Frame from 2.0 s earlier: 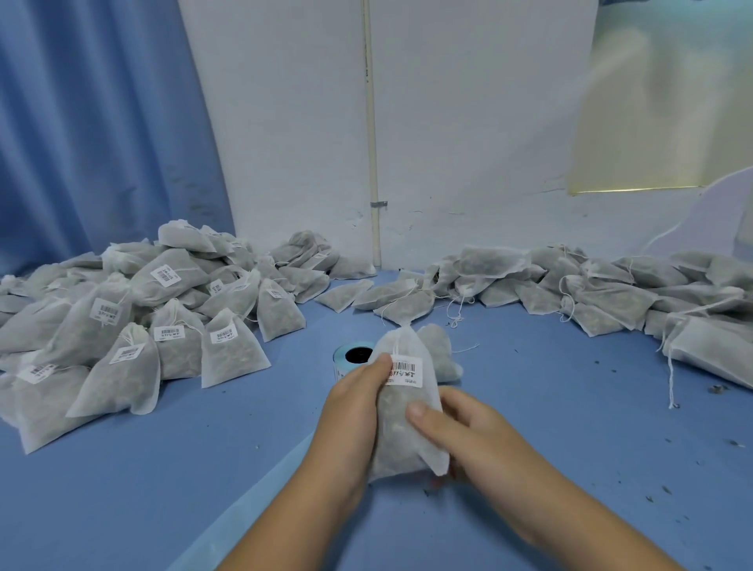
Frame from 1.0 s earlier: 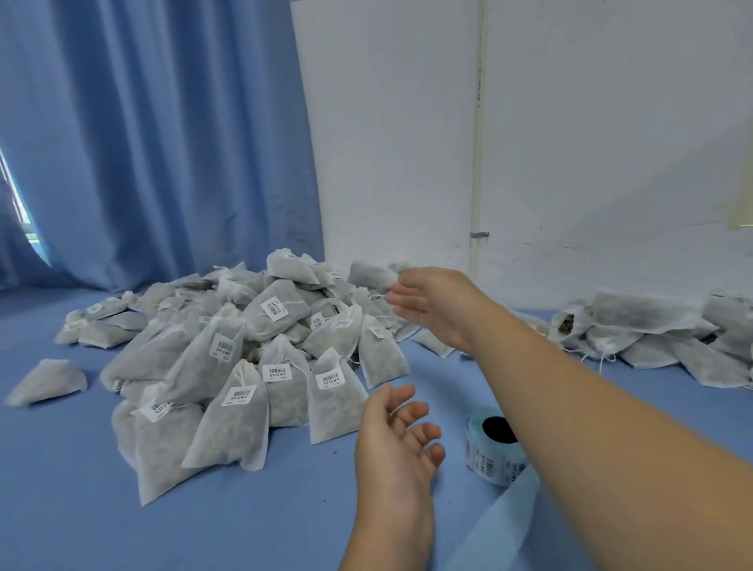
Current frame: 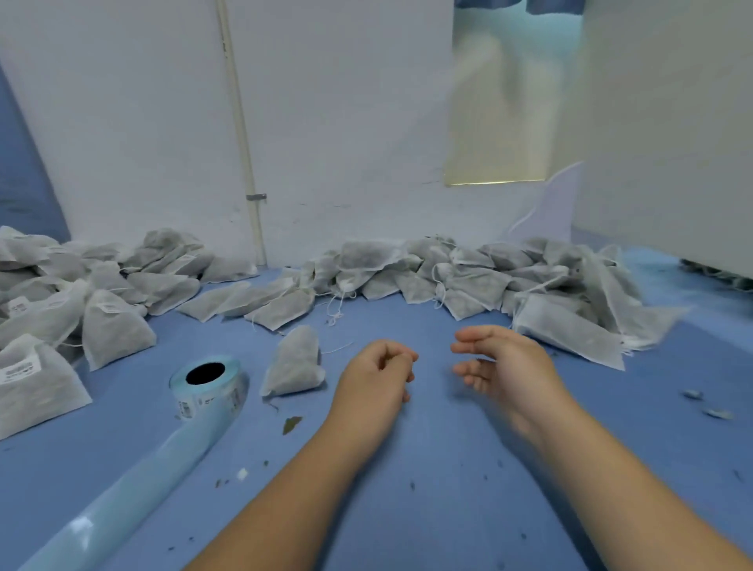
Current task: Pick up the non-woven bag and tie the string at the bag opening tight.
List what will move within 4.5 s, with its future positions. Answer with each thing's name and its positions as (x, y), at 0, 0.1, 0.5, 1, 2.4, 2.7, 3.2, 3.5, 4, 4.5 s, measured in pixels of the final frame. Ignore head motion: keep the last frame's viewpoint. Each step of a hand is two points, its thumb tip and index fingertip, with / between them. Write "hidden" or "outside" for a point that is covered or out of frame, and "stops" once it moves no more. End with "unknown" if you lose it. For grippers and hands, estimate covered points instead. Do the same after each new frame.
white non-woven herb bag: (567, 330) (567, 330) (545, 318) (540, 321) (402, 326) (397, 331) (430, 335) (447, 382) (454, 361) (448, 435)
left hand: (403, 356)/(417, 358) (425, 356)/(440, 355) (422, 371)/(441, 366) (429, 374)/(449, 372) (398, 351)/(398, 304) (375, 355)/(381, 300) (450, 370)/(436, 294) (435, 370)/(453, 318) (487, 362)/(481, 357) (484, 358)/(516, 335)
right hand: (473, 352)/(453, 341) (504, 346)/(482, 333) (552, 345)/(559, 329) (553, 343)/(556, 333) (430, 341)/(422, 344) (445, 343)/(438, 348) (472, 293)/(505, 319) (489, 278)/(523, 305) (544, 253)/(581, 283) (520, 261)/(552, 299)

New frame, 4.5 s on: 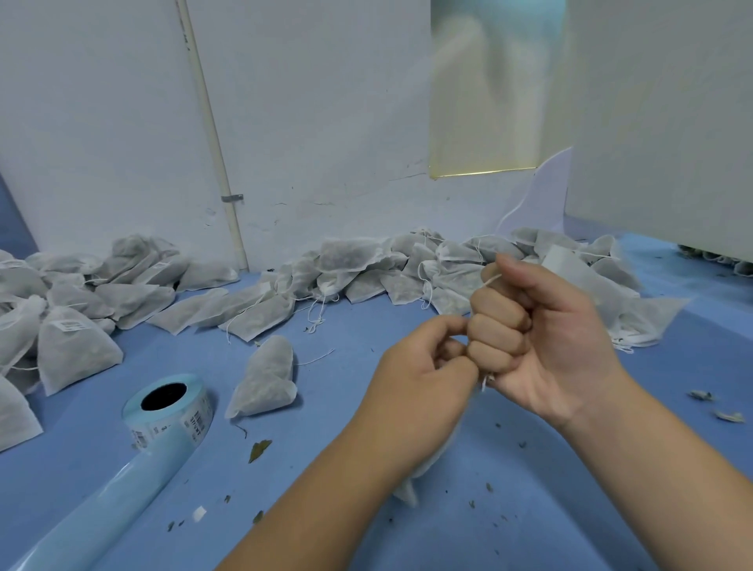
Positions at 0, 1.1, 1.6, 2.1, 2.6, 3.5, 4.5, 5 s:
white non-woven herb bag: (421, 469) (358, 430) (305, 450) (346, 466) (345, 471) (317, 469) (331, 455) (326, 461)
left hand: (462, 373)/(500, 344) (385, 299)/(404, 299) (391, 325)/(408, 344) (413, 346)/(407, 366) (388, 341)/(385, 361) (411, 361)/(416, 382) (413, 342)/(402, 369) (413, 350)/(413, 363)
right hand: (497, 262)/(538, 303) (434, 330)/(445, 345) (437, 329)/(455, 342) (430, 339)/(450, 362) (396, 349)/(396, 364) (419, 378)/(413, 387) (416, 361)/(401, 357) (412, 364)/(411, 382)

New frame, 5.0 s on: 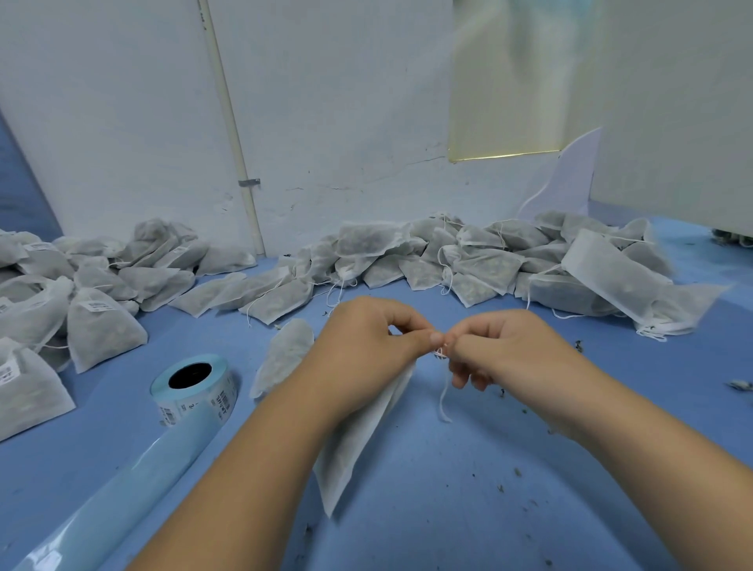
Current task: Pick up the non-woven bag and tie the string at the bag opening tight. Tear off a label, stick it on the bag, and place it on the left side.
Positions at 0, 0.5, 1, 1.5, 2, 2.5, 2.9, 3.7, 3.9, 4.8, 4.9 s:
white non-woven herb bag: (353, 441) (367, 439) (378, 431) (364, 439) (354, 431) (344, 438) (353, 433) (411, 392) (404, 377) (131, 462) (128, 496)
left hand: (441, 333)/(441, 346) (439, 317)/(436, 360) (433, 302)/(432, 340) (445, 320)/(437, 346) (433, 323)/(427, 342) (423, 328)/(412, 344) (423, 341)/(401, 380) (409, 324)/(414, 337) (403, 329)/(418, 345) (144, 434)/(145, 439) (147, 456)/(143, 458)
right hand: (439, 347)/(439, 365) (431, 335)/(436, 355) (437, 332)/(429, 341) (432, 338)/(447, 355) (465, 306)/(462, 312) (466, 325)/(498, 341) (487, 313)/(520, 323) (418, 368)/(409, 370) (409, 370)/(398, 366) (263, 404)/(225, 384) (245, 390)/(186, 367)

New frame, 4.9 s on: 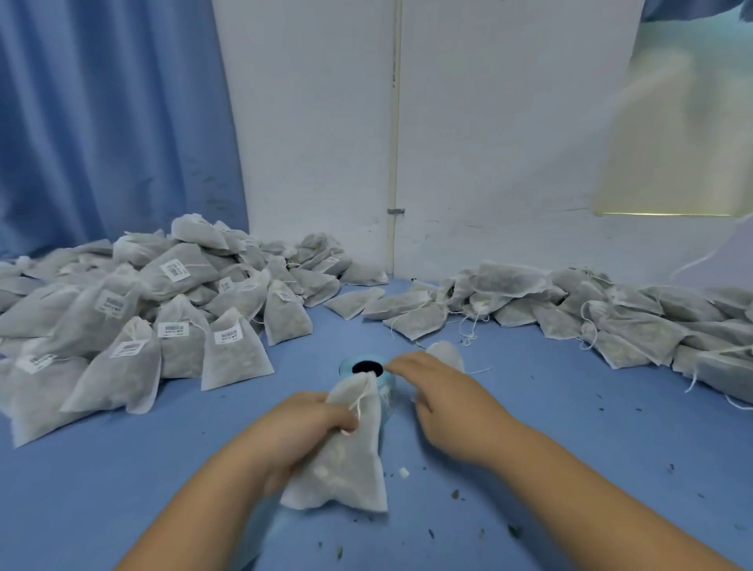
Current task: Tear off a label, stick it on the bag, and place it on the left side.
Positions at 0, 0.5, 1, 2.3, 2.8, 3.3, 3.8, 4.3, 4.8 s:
white non-woven herb bag: (344, 453) (275, 486) (310, 448) (301, 457) (305, 462) (308, 419) (370, 450) (385, 454) (409, 481)
blue roll of barcode labels: (368, 373) (365, 382) (362, 379) (358, 404) stops
white barcode label: hidden hidden hidden hidden hidden (420, 409) (431, 398) (414, 407) (411, 391)
left hand: (359, 427)/(353, 427) (293, 458)/(280, 453) (326, 427)/(319, 424) (320, 432)/(328, 435) (321, 440)/(326, 436) (318, 393)/(330, 370) (371, 414)/(374, 414) (378, 421)/(372, 404) (416, 440)/(415, 417)
right hand: (421, 394)/(379, 364) (396, 395)/(372, 388) (350, 432)/(340, 397) (350, 424)/(354, 441) (362, 436)/(368, 443) (445, 421)/(443, 429) (454, 409)/(454, 419) (431, 416)/(435, 431) (430, 411)/(423, 414)

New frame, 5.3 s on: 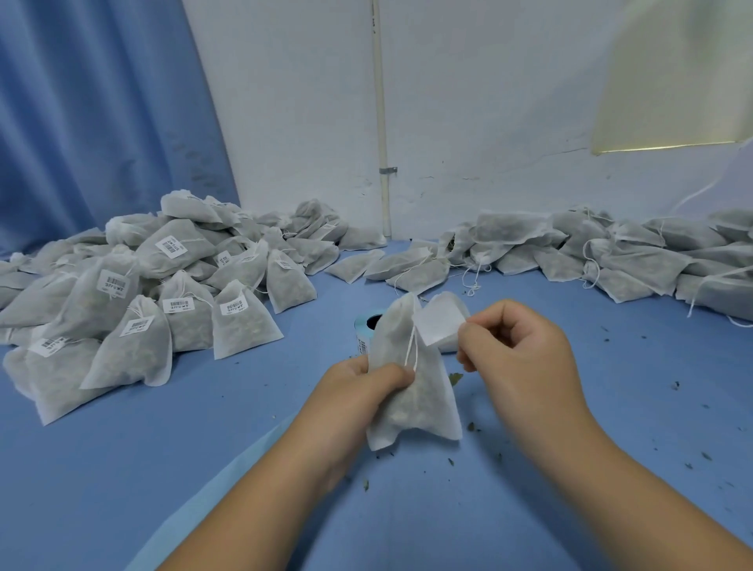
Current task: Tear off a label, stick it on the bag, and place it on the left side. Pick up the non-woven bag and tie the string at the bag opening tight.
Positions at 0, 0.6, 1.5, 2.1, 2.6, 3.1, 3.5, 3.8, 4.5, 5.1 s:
white non-woven herb bag: (412, 383) (400, 362) (409, 357) (394, 368) (438, 398) (422, 410) (392, 378) (374, 362) (243, 159) hidden
white barcode label: (439, 321) (423, 353) (401, 355) (394, 347) (432, 373) (425, 385) (389, 359) (372, 343) hidden hidden
left hand: (412, 374)/(411, 388) (403, 362)/(396, 384) (407, 375)/(430, 383) (395, 346)/(417, 362) (432, 396)/(438, 380) (428, 377)/(429, 376) (380, 335)/(400, 355) (358, 322)/(372, 344) (268, 309)/(278, 307) (342, 312)/(358, 307)
right hand: (454, 331)/(461, 346) (433, 362)/(442, 369) (419, 376)/(408, 370) (406, 359)/(399, 361) (434, 350)/(429, 365) (412, 357)/(409, 369) (396, 374)/(388, 379) (369, 378)/(355, 361) (274, 198)/(284, 205) (421, 336)/(402, 333)

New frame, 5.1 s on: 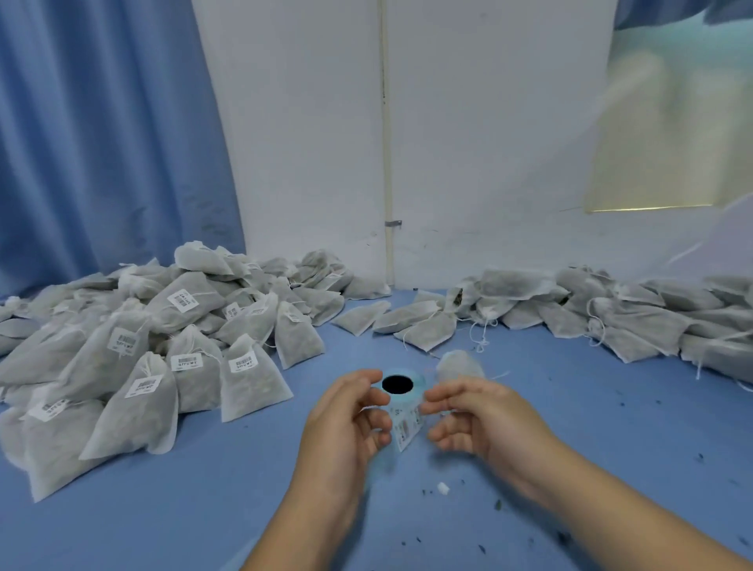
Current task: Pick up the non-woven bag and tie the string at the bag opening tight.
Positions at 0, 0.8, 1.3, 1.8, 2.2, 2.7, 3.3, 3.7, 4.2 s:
white non-woven herb bag: hidden outside outside outside outside outside (641, 329) (614, 382) (636, 358)
left hand: (367, 381)/(384, 376) (582, 403)/(609, 401) (582, 405)/(612, 408) (586, 409)/(616, 413) (588, 412)/(620, 415) (590, 410)/(620, 416) (638, 356)/(576, 327) (565, 374)/(565, 338) (575, 376)/(571, 306)
right hand: (444, 405)/(425, 401) (672, 423)/(646, 418) outside outside outside outside (613, 386)/(655, 407) (620, 384)/(630, 396) (646, 383)/(646, 402)

